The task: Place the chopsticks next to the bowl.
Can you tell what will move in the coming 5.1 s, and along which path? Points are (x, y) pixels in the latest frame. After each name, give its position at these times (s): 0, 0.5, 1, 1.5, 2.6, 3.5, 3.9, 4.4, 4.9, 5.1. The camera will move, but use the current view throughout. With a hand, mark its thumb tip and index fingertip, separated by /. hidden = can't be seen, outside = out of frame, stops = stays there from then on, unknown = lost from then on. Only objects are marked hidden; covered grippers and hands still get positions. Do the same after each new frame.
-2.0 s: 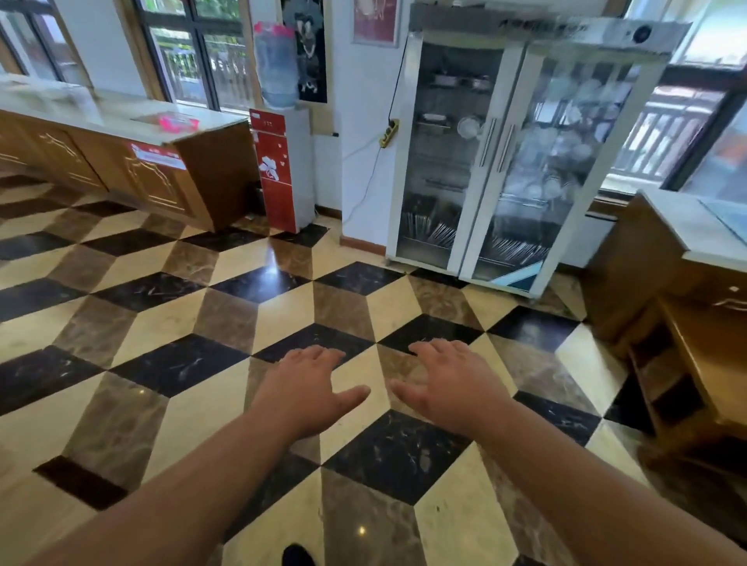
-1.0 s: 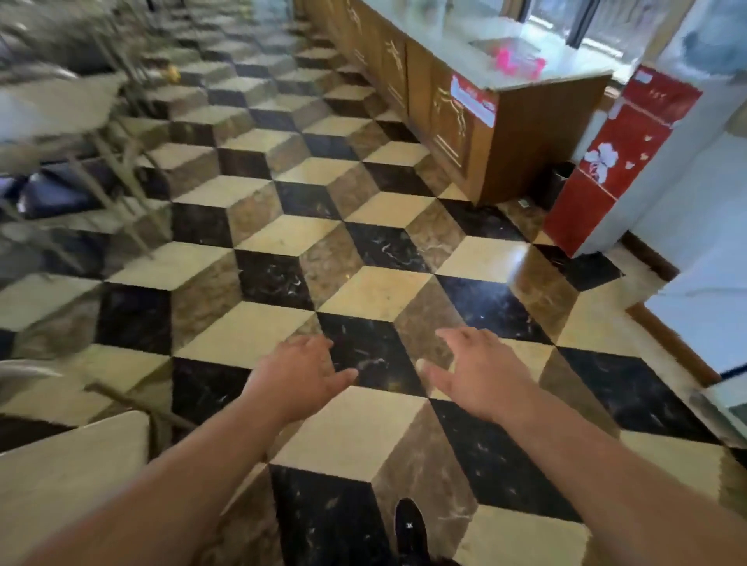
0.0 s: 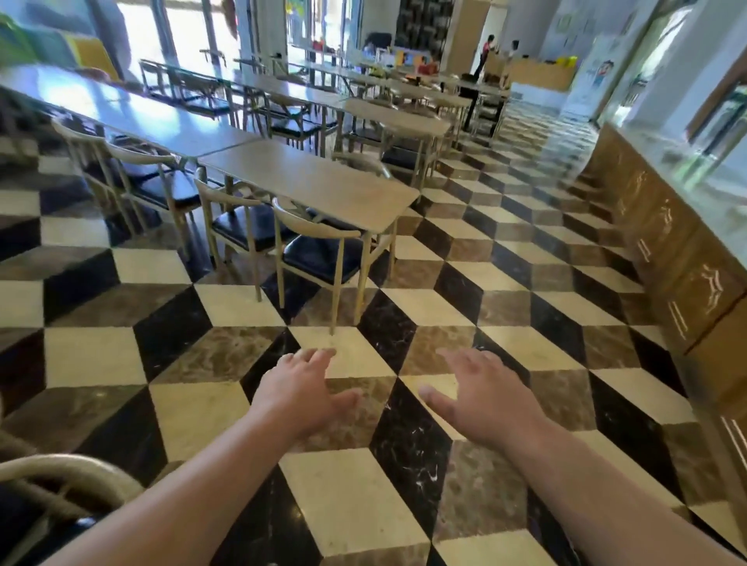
left hand: (366, 386)/(335, 339) (221, 255)/(183, 246) (88, 231)/(39, 234) outside outside outside outside outside outside outside
right hand: (421, 381)/(439, 346) (265, 248)/(271, 233) (130, 214)/(125, 201) (21, 156)/(19, 148) outside outside outside outside outside outside

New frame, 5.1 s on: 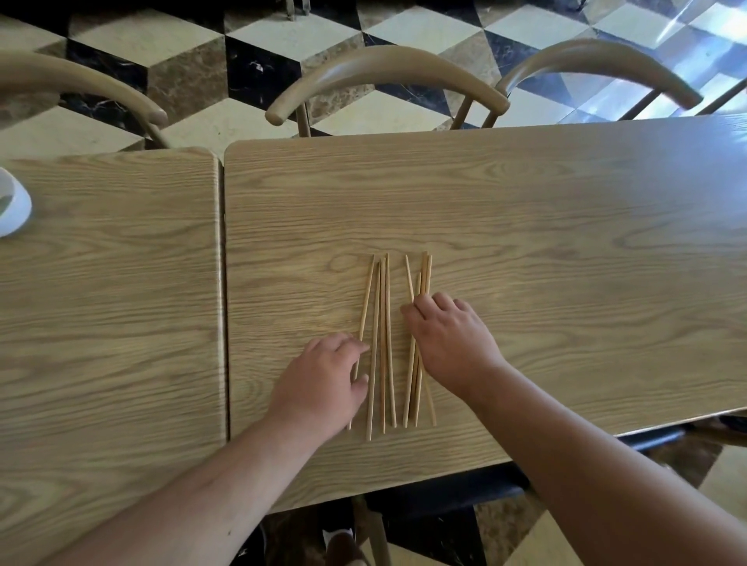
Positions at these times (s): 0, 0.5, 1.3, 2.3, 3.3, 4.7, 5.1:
bunch of wooden chopsticks: (391, 341) (391, 340) (376, 334) (365, 343) outside outside outside
pair of wooden chopsticks: hidden hidden hidden hidden hidden outside (54, 417)
left hand: (366, 371)/(366, 336) (361, 352)/(354, 333) (368, 346)/(376, 355) (304, 354)/(311, 365) outside outside outside
right hand: (427, 333)/(413, 315) (417, 333)/(436, 319) (391, 358)/(395, 349) (356, 359)/(364, 356) outside outside (13, 452)/(36, 458)

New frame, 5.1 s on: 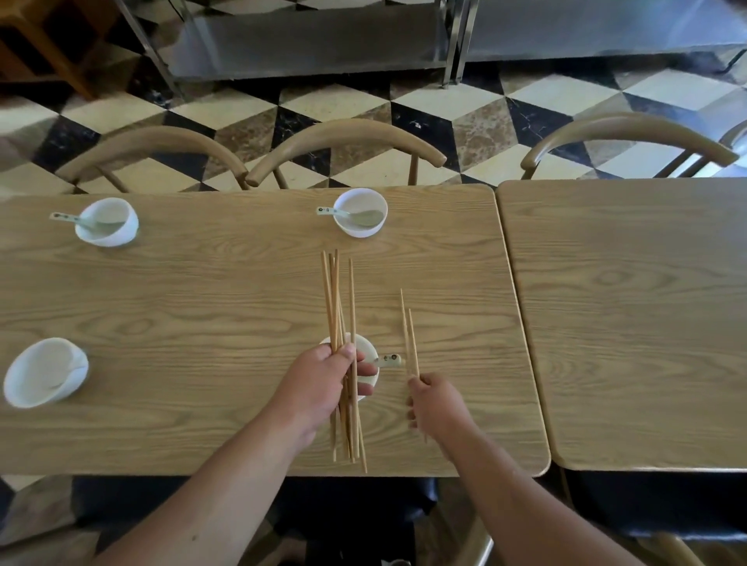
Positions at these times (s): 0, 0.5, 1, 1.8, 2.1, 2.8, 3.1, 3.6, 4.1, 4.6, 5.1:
bunch of wooden chopsticks: (343, 356) (191, 380) outside outside outside outside outside outside outside outside outside
pair of wooden chopsticks: (412, 364) (409, 343) stops
pair of wooden chopsticks: hidden hidden (34, 412) (139, 359) stops
left hand: (347, 343)/(363, 359) (194, 362)/(218, 376) outside outside outside outside outside outside outside outside outside
right hand: (415, 379)/(413, 389) (206, 408)/(204, 425) outside outside outside outside outside outside outside outside outside

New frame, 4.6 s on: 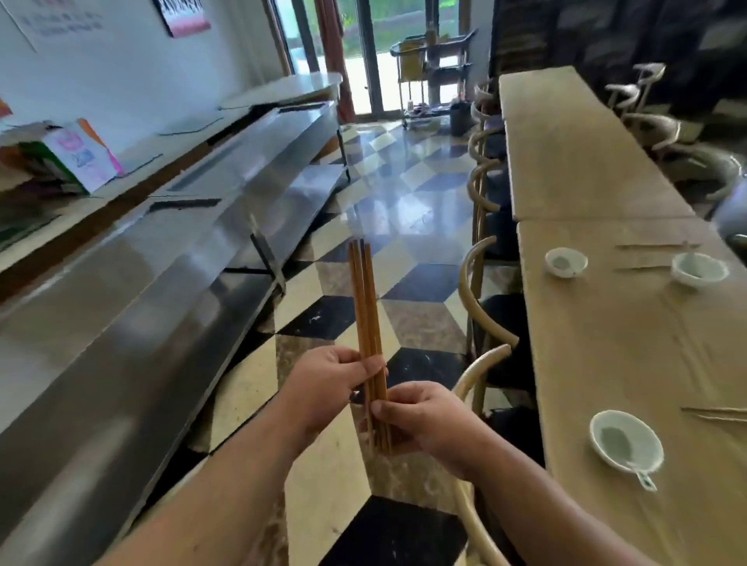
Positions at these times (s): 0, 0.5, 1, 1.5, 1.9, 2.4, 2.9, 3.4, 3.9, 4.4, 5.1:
bunch of wooden chopsticks: (371, 347) (456, 254) (550, 310) (636, 388) (647, 390) (616, 276) (567, 264) (575, 266) (581, 271) (574, 280) (578, 277)
pair of wooden chopsticks: hidden hidden hidden (628, 530) (638, 500) stops
left hand: (381, 355)/(384, 370) (463, 264)/(462, 280) (553, 318)/(543, 328) (629, 404)/(619, 410) (641, 405)/(633, 412) (619, 291)/(611, 297) (540, 277)/(541, 273) (539, 279)/(540, 283) stops
right hand: (374, 401)/(366, 411) (450, 287)/(443, 292) (527, 332)/(519, 330) (604, 501)/(595, 497) (641, 514)/(634, 509) (595, 286)/(585, 290) (551, 283)/(549, 280) (555, 284)/(550, 288) (556, 285)/(554, 285) (603, 312)/(605, 313) (550, 292)/(551, 292)

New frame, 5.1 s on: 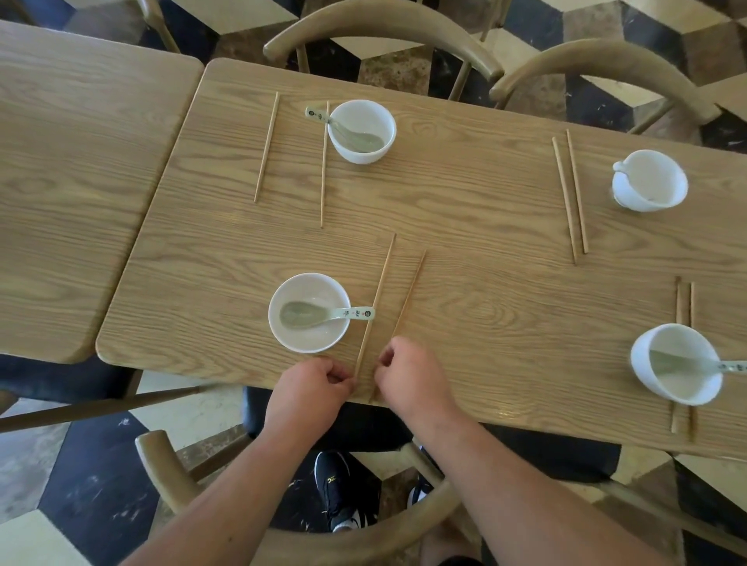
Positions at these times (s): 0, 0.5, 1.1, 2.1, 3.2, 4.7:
bunch of wooden chopsticks: (386, 317) (390, 314) (367, 310) stops
left hand: (354, 379)/(352, 382) (357, 373)/(355, 379) (356, 371)/(361, 373) (355, 369)/(361, 372) (571, 407)/(564, 409) (651, 420)/(640, 420)
right hand: (380, 365)/(380, 361) (387, 348)/(402, 346) (374, 366)/(369, 367) (374, 365)/(368, 367) (640, 433)/(637, 448) (718, 398)/(716, 392)

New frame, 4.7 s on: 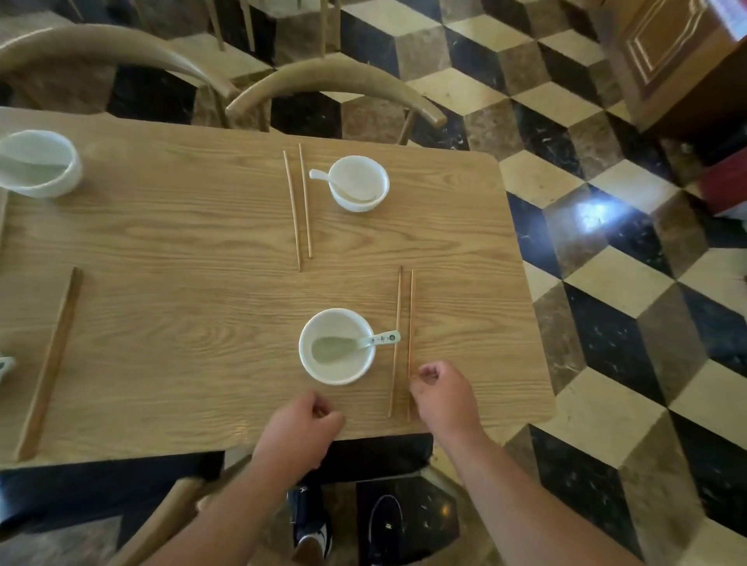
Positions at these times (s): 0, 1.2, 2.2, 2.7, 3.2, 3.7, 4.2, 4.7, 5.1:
pair of wooden chopsticks: (403, 343) (406, 344) (389, 335) stops
left hand: (337, 414)/(333, 415) (390, 394)/(389, 392) (390, 393)/(392, 396) (391, 392)/(393, 398) (392, 392)/(392, 397) (391, 392)/(394, 397) (390, 393)/(393, 398) (366, 395)/(356, 429) (314, 367)/(299, 344)
right hand: (415, 376)/(419, 370) (428, 313)/(420, 309) (400, 380)/(399, 384) (401, 379)/(401, 383) (399, 379)/(400, 386) (397, 380)/(397, 386) (397, 378)/(399, 387) (399, 370)/(409, 368) (393, 370)/(398, 352)

